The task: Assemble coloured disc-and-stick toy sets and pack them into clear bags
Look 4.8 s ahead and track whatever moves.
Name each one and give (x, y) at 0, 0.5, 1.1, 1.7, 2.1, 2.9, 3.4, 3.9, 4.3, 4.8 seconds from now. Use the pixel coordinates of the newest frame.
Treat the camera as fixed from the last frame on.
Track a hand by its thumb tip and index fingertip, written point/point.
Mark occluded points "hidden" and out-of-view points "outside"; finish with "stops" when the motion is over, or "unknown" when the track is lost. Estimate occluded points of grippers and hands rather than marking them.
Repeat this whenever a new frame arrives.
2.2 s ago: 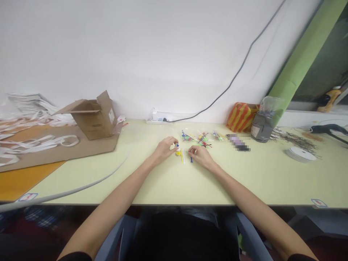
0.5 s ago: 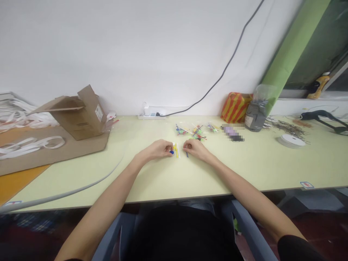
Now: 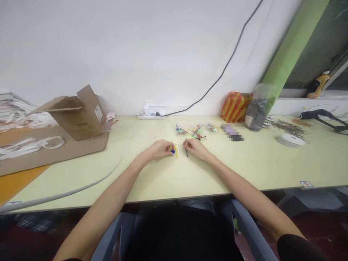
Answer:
blue plastic stick: (186, 152) (187, 152) (183, 151) (181, 150) stops
black plastic stick: hidden hidden hidden hidden hidden hidden (194, 138) (195, 138) (194, 135) (182, 138)
black plastic disc: hidden hidden hidden hidden hidden hidden hidden hidden (193, 138) (178, 143)
left hand: (173, 154)/(173, 153) (175, 148)/(175, 148) (169, 141)/(170, 143) (168, 141)/(169, 142) (168, 141)/(169, 143) (168, 141)/(169, 143) (168, 141)/(169, 144) (167, 139)/(167, 141) (173, 141)/(174, 142) (180, 146)/(180, 143)
right hand: (185, 147)/(184, 147) (184, 148)/(184, 148) (186, 148)/(185, 148) (181, 150)/(181, 149) (180, 150)/(182, 150) (181, 147)/(181, 149) (197, 139)/(194, 140) (200, 140)/(198, 140) (195, 140)/(195, 140) (180, 143)/(181, 143)

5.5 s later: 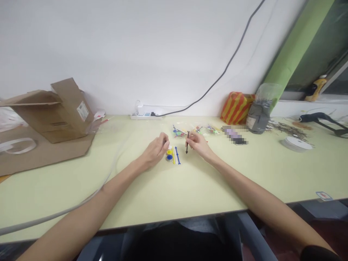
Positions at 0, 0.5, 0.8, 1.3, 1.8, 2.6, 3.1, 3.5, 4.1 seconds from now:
black plastic stick: (188, 142) (182, 152) (182, 151) (178, 154) (175, 153) stops
black plastic disc: (165, 141) hidden hidden hidden hidden hidden hidden hidden (172, 143)
left hand: (170, 142)/(168, 144) (168, 141)/(166, 141) (167, 139)/(166, 141) (168, 140)/(166, 141) (168, 140)/(166, 142) (168, 140)/(167, 142) (168, 140)/(167, 142) (168, 140)/(167, 142) (176, 146)/(172, 143)
right hand: (184, 140)/(188, 141) (185, 148)/(182, 148) (183, 151)/(182, 153) (177, 150)/(177, 152) (175, 152)/(173, 153) (175, 152)/(173, 154) (175, 152)/(173, 155) (175, 152)/(174, 155) (175, 143)/(173, 145)

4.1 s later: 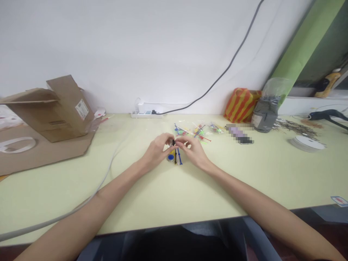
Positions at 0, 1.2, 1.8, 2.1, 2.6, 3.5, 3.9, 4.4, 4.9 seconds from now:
black plastic disc: (173, 143) (181, 147) stops
green plastic disc: hidden (197, 137) (197, 140) (197, 138) (183, 142) (178, 147) (179, 146) (168, 139) (170, 140)
green plastic stick: hidden hidden hidden (199, 132) (184, 137) (181, 143) (182, 139) (187, 139) (194, 148)
left hand: (177, 146)/(173, 142) (168, 139)/(169, 136) (169, 140)/(170, 137) (169, 139)/(170, 135) (182, 152)/(180, 147) (181, 150)/(182, 151) (182, 150)/(181, 147) (170, 140)/(170, 142) (172, 142)/(171, 143)
right hand: (177, 142)/(174, 145) (185, 143)/(182, 144) (196, 141)/(196, 142) (194, 141)/(195, 139) (175, 144)/(183, 145) (179, 143)/(183, 146) (178, 140)/(181, 144) (180, 141)/(186, 144) (195, 145)/(197, 146)

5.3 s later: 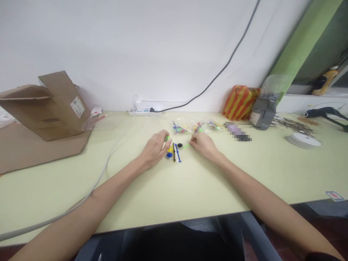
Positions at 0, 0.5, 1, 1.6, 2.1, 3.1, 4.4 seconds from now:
green plastic disc: (168, 138) (168, 138) (168, 138) (168, 138) (173, 142) (182, 150) (182, 150)
green plastic stick: (188, 146) (181, 149) (178, 154) stops
red plastic stick: (203, 137) (203, 137) (203, 137) (203, 137) (203, 137) (203, 137) (194, 125)
left hand: (171, 140)/(169, 141) (171, 140)/(170, 141) (172, 140)/(170, 141) (172, 140)/(170, 139) (178, 146)/(175, 139) (173, 142)/(173, 133) (173, 140)/(173, 133)
right hand: (192, 142)/(193, 144) (182, 142)/(181, 144) (176, 149)/(175, 150) (177, 145)/(175, 148) (175, 141)/(174, 142) (186, 149)/(187, 150) (195, 135)/(193, 136)

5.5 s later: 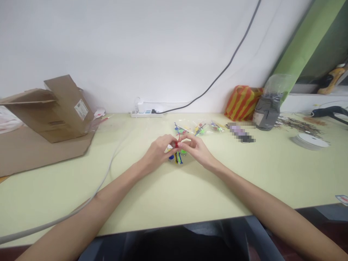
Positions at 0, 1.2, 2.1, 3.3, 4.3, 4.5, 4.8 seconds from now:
red plastic disc: (177, 144) (169, 142) (169, 142) (169, 143) (170, 142) (170, 142) (173, 142)
red plastic stick: (178, 140) (198, 144) (193, 145) (191, 144) (176, 154) stops
left hand: (179, 148)/(178, 147) (172, 142)/(169, 146) (174, 143)/(170, 146) (175, 143)/(171, 148) (174, 144)/(171, 147) (175, 144)/(172, 147) (177, 145)/(174, 145)
right hand: (178, 145)/(180, 145) (200, 140)/(199, 142) (197, 142)/(196, 145) (189, 141)/(189, 144) (176, 149)/(176, 150) (178, 144)/(175, 142) (177, 145)/(176, 147)

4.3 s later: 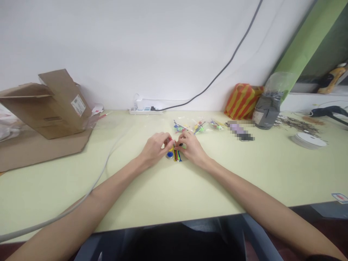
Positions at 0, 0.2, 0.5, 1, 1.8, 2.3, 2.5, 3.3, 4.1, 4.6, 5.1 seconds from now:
red plastic disc: (169, 139) (169, 139) (172, 139) (171, 139) (171, 138) (172, 138) (172, 138) (175, 141) (190, 154) (184, 154) (184, 154)
left hand: (173, 141)/(170, 145) (174, 141)/(171, 144) (176, 143)/(173, 143) (174, 142)/(172, 142) (174, 142)/(172, 142) (174, 142)/(172, 142) (175, 142)/(172, 142) (179, 146)/(174, 140) (163, 134)/(165, 130) (165, 135)/(168, 132) (166, 135)/(168, 132)
right hand: (175, 147)/(175, 148) (177, 142)/(174, 139) (176, 142)/(175, 145) (175, 146)/(175, 148) (175, 147)/(175, 148) (175, 147)/(176, 149) (175, 147)/(176, 149) (176, 139)/(175, 141) (191, 152)/(189, 156) (184, 155)/(185, 157) (189, 146)/(187, 149)

